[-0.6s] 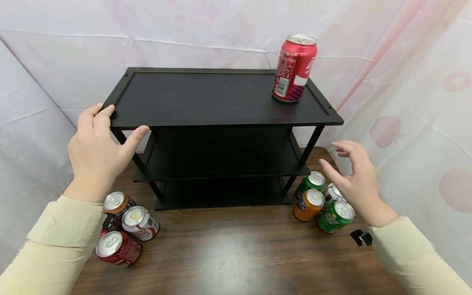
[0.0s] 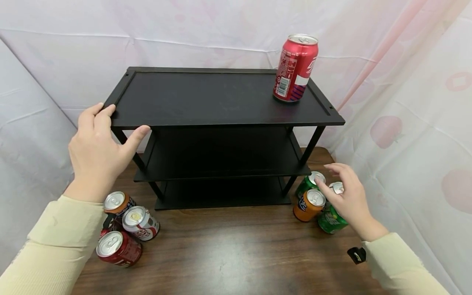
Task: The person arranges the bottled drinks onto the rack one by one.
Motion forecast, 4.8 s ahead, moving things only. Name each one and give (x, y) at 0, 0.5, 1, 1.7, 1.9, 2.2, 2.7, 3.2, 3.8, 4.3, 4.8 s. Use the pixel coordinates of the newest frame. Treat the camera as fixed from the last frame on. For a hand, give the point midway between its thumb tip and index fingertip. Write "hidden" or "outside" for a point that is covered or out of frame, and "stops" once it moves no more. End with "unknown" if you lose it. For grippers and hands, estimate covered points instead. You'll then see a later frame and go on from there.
right hand: (323, 175) (320, 183) (314, 188) (306, 199) (306, 202) (304, 204) (303, 204) (302, 203) (303, 202) (304, 199) (309, 197)

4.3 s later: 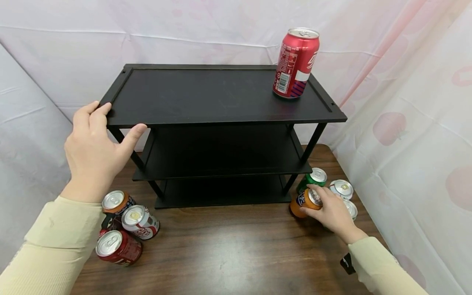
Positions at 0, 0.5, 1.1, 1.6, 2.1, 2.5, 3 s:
orange Fanta can: (306, 203) (309, 200) (314, 200) (313, 195) (313, 180) (310, 172) (308, 158)
right hand: (305, 198) (310, 195) (315, 193) (313, 188) (320, 175) (317, 164) (319, 143)

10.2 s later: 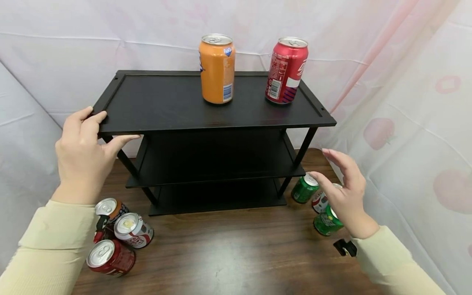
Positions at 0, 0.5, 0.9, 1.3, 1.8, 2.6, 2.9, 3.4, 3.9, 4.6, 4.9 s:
right hand: (322, 163) (330, 186) (333, 199) (335, 204) (339, 208) (336, 214) (337, 215) stops

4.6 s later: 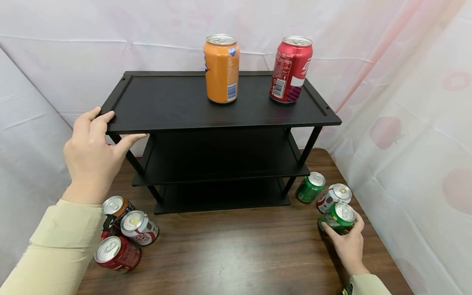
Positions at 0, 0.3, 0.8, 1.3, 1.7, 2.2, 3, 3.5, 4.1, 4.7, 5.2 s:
green Sprite can: (338, 220) (338, 219) (338, 215) (334, 210) (328, 203) (321, 191) (309, 175) (296, 160) (282, 144) (261, 118) (246, 99)
right hand: (340, 218) (341, 218) (341, 214) (337, 209) (330, 200) (323, 187) (309, 171) (300, 148) (284, 130) (262, 106) (247, 87)

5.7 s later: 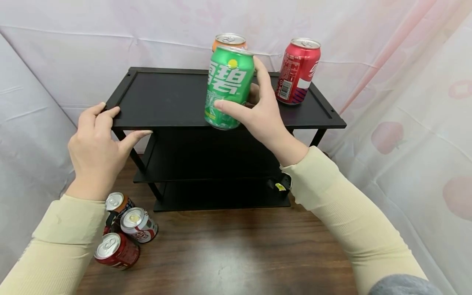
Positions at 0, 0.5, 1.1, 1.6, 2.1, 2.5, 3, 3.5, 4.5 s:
green Sprite can: (229, 88) (208, 85) (189, 82) (184, 80) (177, 78) (173, 76) (167, 73) (163, 68) (164, 69)
right hand: (229, 76) (210, 74) (190, 71) (184, 69) (177, 68) (172, 67) (166, 63) (161, 60) (178, 68)

